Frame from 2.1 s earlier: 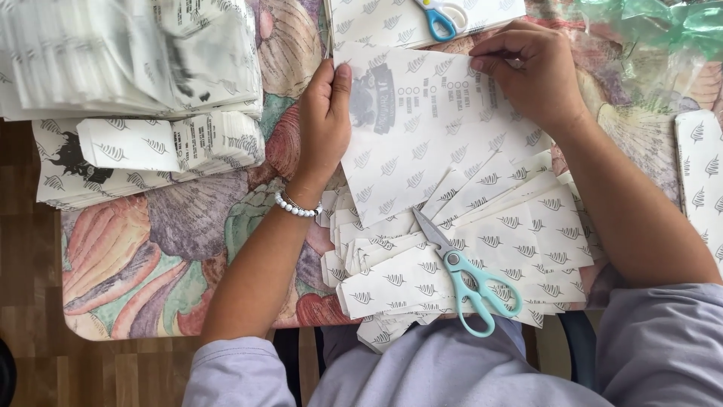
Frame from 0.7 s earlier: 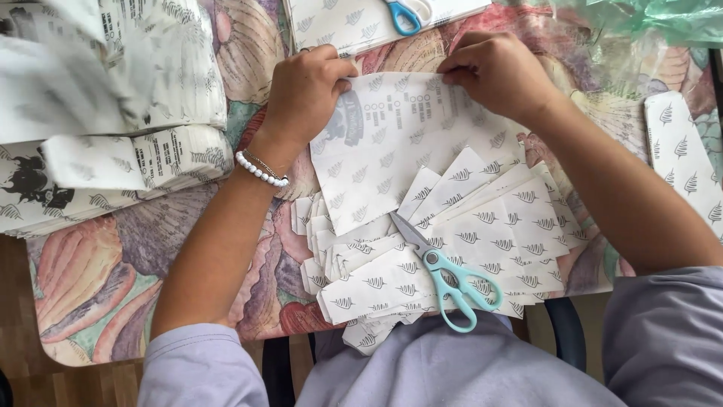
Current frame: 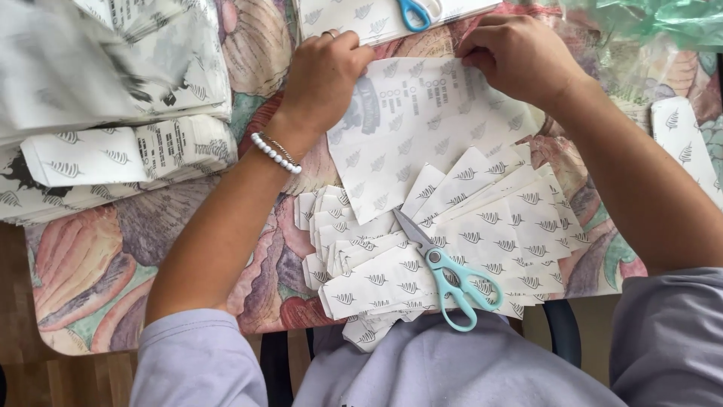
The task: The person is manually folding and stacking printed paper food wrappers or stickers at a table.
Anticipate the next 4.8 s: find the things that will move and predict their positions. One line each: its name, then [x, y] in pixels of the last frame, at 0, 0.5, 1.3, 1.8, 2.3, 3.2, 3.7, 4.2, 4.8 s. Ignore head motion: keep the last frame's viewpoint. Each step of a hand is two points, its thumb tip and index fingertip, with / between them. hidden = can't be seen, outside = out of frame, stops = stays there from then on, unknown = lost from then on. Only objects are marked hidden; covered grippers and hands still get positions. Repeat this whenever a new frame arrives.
left hand: [363, 53]/[354, 73] [332, 54]/[344, 77] [336, 56]/[347, 74] [350, 58]/[355, 67] [360, 67]/[358, 70] [371, 88]/[394, 61] [368, 93]/[393, 60] [369, 100]/[409, 65] [376, 97]/[410, 60]
right hand: [472, 49]/[461, 58] [470, 53]/[462, 55] [477, 57]/[463, 55] [473, 61]/[442, 62] [473, 63]/[425, 62] [472, 62]/[418, 63] [497, 70]/[458, 53] [490, 70]/[436, 57] [469, 59]/[444, 51]

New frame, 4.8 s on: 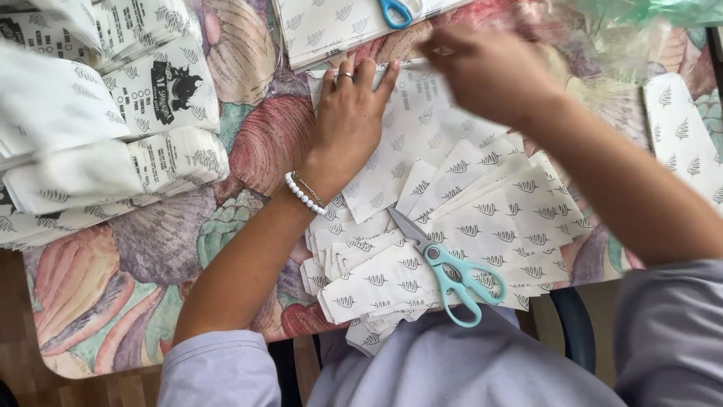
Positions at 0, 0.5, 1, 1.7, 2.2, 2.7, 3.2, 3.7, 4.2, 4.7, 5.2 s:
printed paper wrapper sheet: [412, 128] [422, 120] [463, 79] [452, 60] [441, 42] [419, 83] [397, 103] [392, 103] [394, 97] [391, 86] [394, 87]
left hand: [364, 102]/[394, 63] [393, 80]/[403, 45] [454, 46]/[435, 29] outside [324, 26]/[319, 3] [334, 95]/[330, 88] [331, 101]/[323, 90] [334, 147]/[297, 81] [331, 146]/[298, 81] [335, 143]/[294, 79] [335, 103]/[312, 71]
right hand: [452, 57]/[427, 51] [492, 61]/[474, 59] [539, 46]/outside unknown

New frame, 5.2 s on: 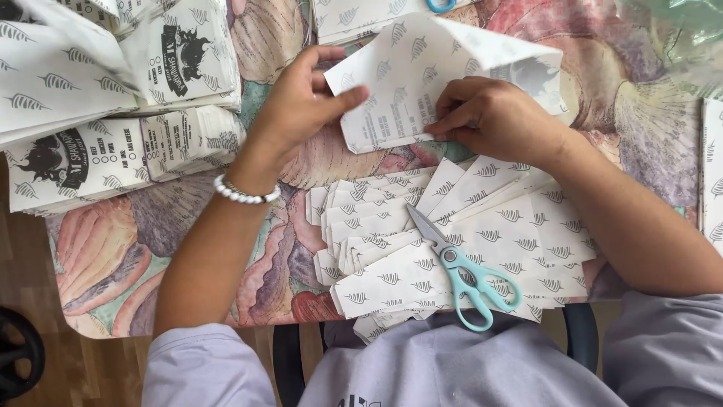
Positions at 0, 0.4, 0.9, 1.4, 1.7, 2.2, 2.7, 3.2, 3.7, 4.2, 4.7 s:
printed paper wrapper sheet: [429, 79] [431, 90] [437, 127] [458, 98] [453, 99] [441, 110] [432, 95] [432, 100] stops
left hand: [365, 94]/[342, 54] [356, 82]/[355, 60] [336, 86]/[339, 74] [361, 148]/[363, 139] [354, 146]/[357, 137] [351, 149]/[353, 131] [351, 145]/[356, 141] [345, 146]/[351, 147] [345, 146]/[350, 142] [344, 147]/[346, 146] [340, 145]/[343, 147]
right hand: [440, 135]/[427, 133] [461, 99]/[468, 49] [445, 147]/[430, 147] [449, 135]/[434, 130] [446, 175]/[434, 172] [392, 135]/[384, 124] [401, 140]/[404, 138] [420, 141]/[424, 139] [440, 139]/[435, 135] [457, 139]/[446, 131] [451, 138]/[443, 133]

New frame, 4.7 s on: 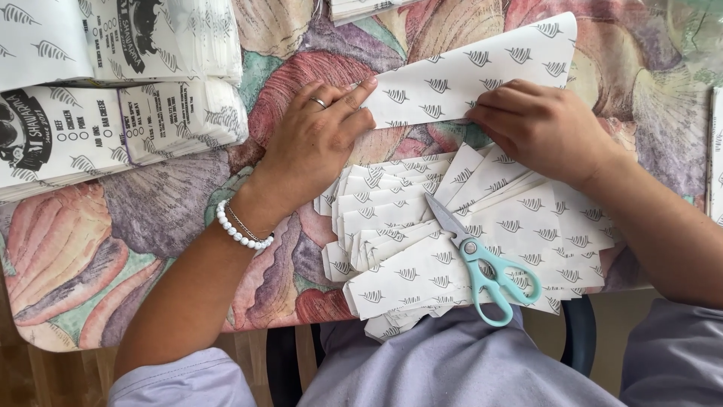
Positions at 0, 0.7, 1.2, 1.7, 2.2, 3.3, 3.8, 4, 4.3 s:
printed paper wrapper sheet: [461, 81] [449, 85] [464, 80] [460, 77] [462, 78] [538, 65] [631, 149] hidden hidden
printed paper wrapper sheet: hidden hidden hidden hidden hidden hidden [504, 157] [524, 217] [479, 238]
left hand: [360, 126]/[362, 128] [357, 125]/[359, 127] [334, 132]/[404, 120] [337, 131]/[396, 120] [381, 130]/[406, 100] [392, 97]/[392, 76] [404, 195]/[400, 180] [385, 211]/[410, 202] [401, 277]/[419, 250]
right hand: [478, 120]/[469, 116] [490, 53]/[493, 36] [522, 108]/[488, 115] [469, 107]/[443, 60] [520, 43]/[527, 15] [625, 25]/outside outside unknown

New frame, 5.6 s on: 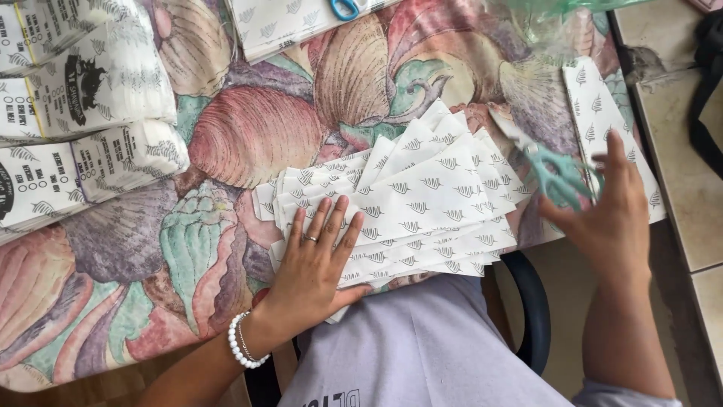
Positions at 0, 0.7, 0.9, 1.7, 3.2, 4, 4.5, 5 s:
large mint green scissors: [544, 165] [534, 144] stops
pile of folded leaf-print wrappers: [401, 209] [406, 211] [413, 220] [407, 112] [410, 101] [404, 132] [384, 120] [392, 135]
left hand: [374, 289]/[364, 214] [345, 260]/[344, 169] [347, 267]/[350, 180] [319, 295]/[261, 221] [404, 196]/[346, 112] [382, 219]/[283, 114] [380, 218]/[280, 118] [379, 224]/[278, 113]
right hand: [543, 205]/[614, 133] [372, 232]/[360, 160] [374, 236]/[364, 172] [438, 116]/[421, 82] [417, 171]/[400, 170] [384, 187]/[382, 133] [541, 241]/[548, 39] [473, 157]/[420, 93]

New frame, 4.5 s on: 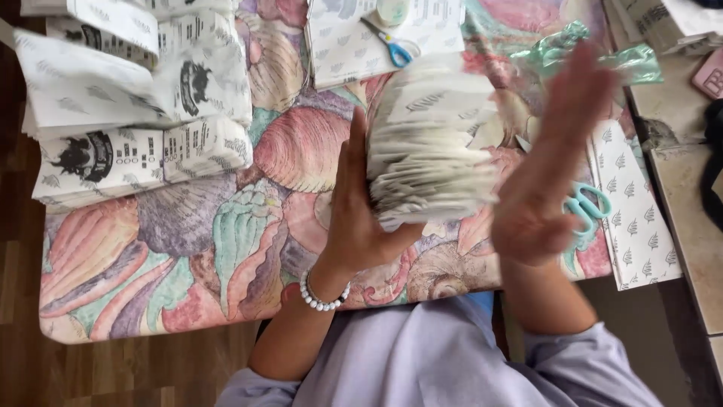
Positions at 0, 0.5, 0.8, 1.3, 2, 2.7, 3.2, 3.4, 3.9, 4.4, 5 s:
pile of folded leaf-print wrappers: [433, 145] [433, 160] [431, 157] [416, 146] [420, 134] [442, 131] [441, 154] [440, 150] [413, 165] [444, 185] [437, 182]
left hand: [425, 215]/[362, 125] [427, 216]/[365, 119] [426, 212]/[366, 128] [410, 203]/[369, 120] [411, 185]/[371, 115] [425, 188]/[394, 140] [420, 189]/[400, 156] [419, 184]/[394, 154] [427, 250]/[401, 199] [406, 234]/[416, 154] [386, 213]/[399, 163]
right hand: [562, 233]/[574, 86] [504, 182]/[464, 128] [496, 149]/[458, 118] [461, 176]/[444, 144] [431, 184]/[427, 163] [448, 192]/[468, 143] [433, 179]/[435, 165] [432, 176]/[428, 179] [446, 176]/[425, 171] [453, 228]/[420, 137] [459, 220]/[419, 145]

